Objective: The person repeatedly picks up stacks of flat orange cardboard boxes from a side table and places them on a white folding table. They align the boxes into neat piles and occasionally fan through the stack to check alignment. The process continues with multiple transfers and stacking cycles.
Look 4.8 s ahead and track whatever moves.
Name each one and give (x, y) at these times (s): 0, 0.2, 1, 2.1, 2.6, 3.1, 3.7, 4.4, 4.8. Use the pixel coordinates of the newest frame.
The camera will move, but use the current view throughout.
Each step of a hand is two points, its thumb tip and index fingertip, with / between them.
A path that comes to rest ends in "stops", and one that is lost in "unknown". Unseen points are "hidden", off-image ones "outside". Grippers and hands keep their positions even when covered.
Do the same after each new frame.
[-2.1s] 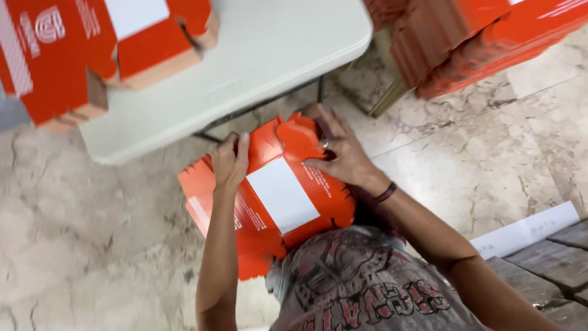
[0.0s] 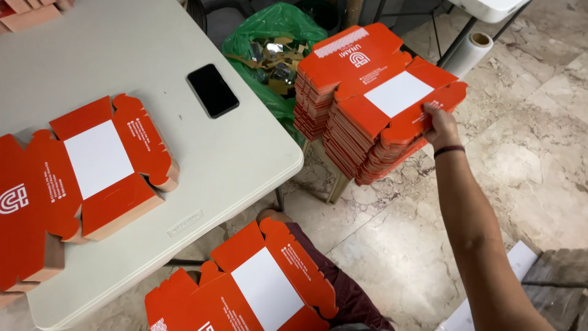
stack of flat orange cardboard boxes: hidden hidden outside outside (31, 189) (26, 205) (33, 199) (20, 198) (50, 192)
right hand: (424, 99)/(430, 106) (428, 120)/(430, 151) (269, 304)/(262, 296) (119, 148)/(99, 128) (142, 148)/(128, 138) (148, 211)/(171, 200) (162, 201)/(180, 192) (156, 197)/(170, 183) (109, 135)/(139, 135)

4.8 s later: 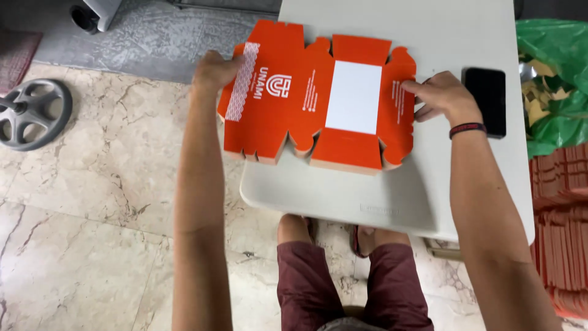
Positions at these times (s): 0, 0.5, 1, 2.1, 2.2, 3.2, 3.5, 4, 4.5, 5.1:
stack of flat orange cardboard boxes: (317, 94) (315, 94) (306, 85) stops
left hand: (244, 58)/(226, 71) (247, 59)/(222, 70) (412, 242)/(427, 237) outside outside outside outside outside (531, 274)/outside (573, 321)/(553, 316)
right hand: (402, 85)/(415, 99) (404, 74)/(417, 93) outside outside outside outside outside outside outside outside

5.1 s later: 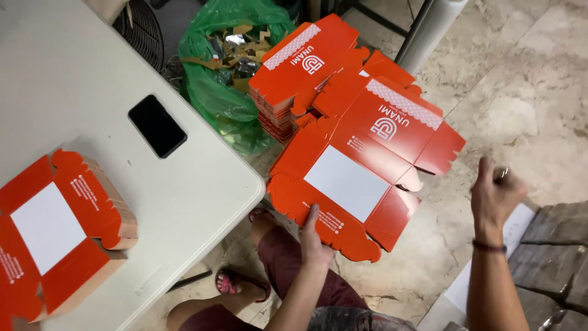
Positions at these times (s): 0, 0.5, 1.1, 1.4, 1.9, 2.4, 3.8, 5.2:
stack of flat orange cardboard boxes: (366, 161) (354, 168) (284, 180) (81, 228) (62, 242) (61, 252) (38, 274) outside
left hand: (318, 200)/(318, 203) (317, 212)/(308, 212) (152, 285)/(158, 253) outside outside outside outside outside
right hand: (474, 149)/(470, 175) (369, 95)/(386, 93) (378, 94)/(370, 77) (199, 106)/(200, 86) (131, 156)/(133, 110) (140, 157)/(146, 136) (141, 151)/(147, 119) outside/(219, 326)

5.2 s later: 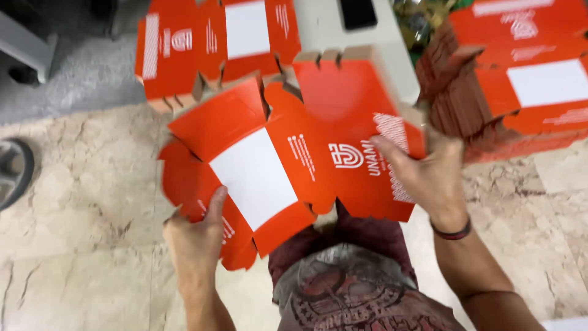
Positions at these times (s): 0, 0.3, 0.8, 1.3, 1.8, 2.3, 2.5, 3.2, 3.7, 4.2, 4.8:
stack of flat orange cardboard boxes: (294, 161) (295, 217) (293, 215) (288, 226) (264, 217) (277, 205) (281, 208) (275, 225) (278, 220) (281, 214) (286, 212)
left hand: (222, 191)/(208, 225) (244, 224)/(235, 240) (237, 232)/(237, 226) (229, 242)/(234, 236) (210, 254)/(209, 233) (229, 172)/(212, 156) (247, 153)/(266, 166) (225, 173)/(235, 197) (218, 169)/(232, 197) (214, 173)/(225, 204) (208, 184)/(226, 208)
right hand: (373, 138)/(392, 136) (337, 179)/(353, 180) (285, 148)/(287, 142) (267, 155)/(295, 156) (249, 170)/(285, 139) (256, 168)/(289, 155) (263, 172)/(279, 162) (244, 197)/(256, 185) (333, 192)/(304, 169) (342, 219)/(323, 203) (339, 211)/(322, 200)

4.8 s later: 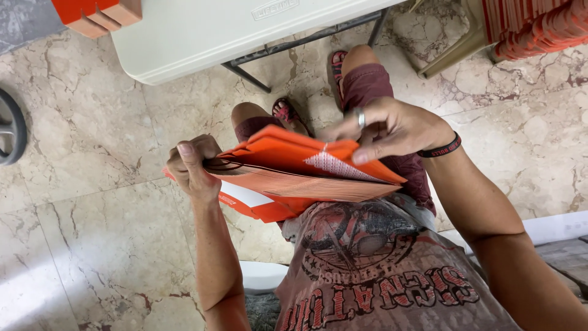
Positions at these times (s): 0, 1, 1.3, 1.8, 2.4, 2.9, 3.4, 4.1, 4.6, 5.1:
left hand: (182, 148)/(215, 169) (186, 148)/(202, 173) (187, 147)/(203, 171) (190, 140)/(219, 162) (190, 142)/(201, 169) (191, 141)/(200, 169) (194, 135)/(202, 165) (194, 138)/(205, 167) (198, 132)/(206, 164) (199, 134)/(206, 165)
right hand: (354, 174)/(331, 160) (360, 193)/(336, 159) (360, 192)/(334, 158) (356, 158)/(327, 154) (356, 193)/(327, 157) (347, 165)/(329, 132) (351, 200)/(328, 145) (354, 188)/(329, 147) (344, 143)/(325, 142) (345, 187)/(327, 142)

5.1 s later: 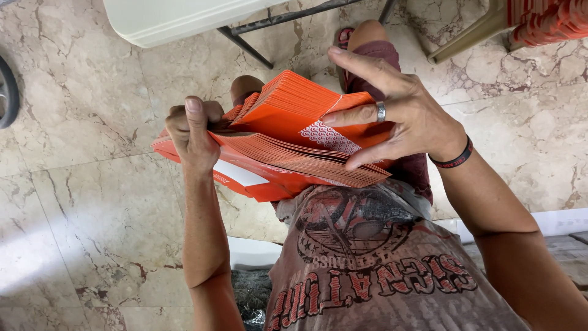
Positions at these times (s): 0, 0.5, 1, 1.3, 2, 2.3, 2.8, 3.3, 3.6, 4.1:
left hand: (191, 101)/(199, 136) (191, 104)/(200, 137) (194, 101)/(200, 136) (195, 103)/(200, 136) (197, 102)/(203, 137) (198, 98)/(202, 134) (199, 99)/(205, 135) (201, 97)/(210, 134) (204, 93)/(209, 132) (206, 96)/(212, 132)
right hand: (344, 167)/(329, 118) (343, 151)/(330, 124) (347, 167)/(326, 131) (344, 172)/(325, 130) (331, 141)/(338, 128) (345, 164)/(325, 130) (341, 165)/(329, 131) (325, 143)/(324, 139) (344, 165)/(325, 133) (338, 165)/(327, 130)

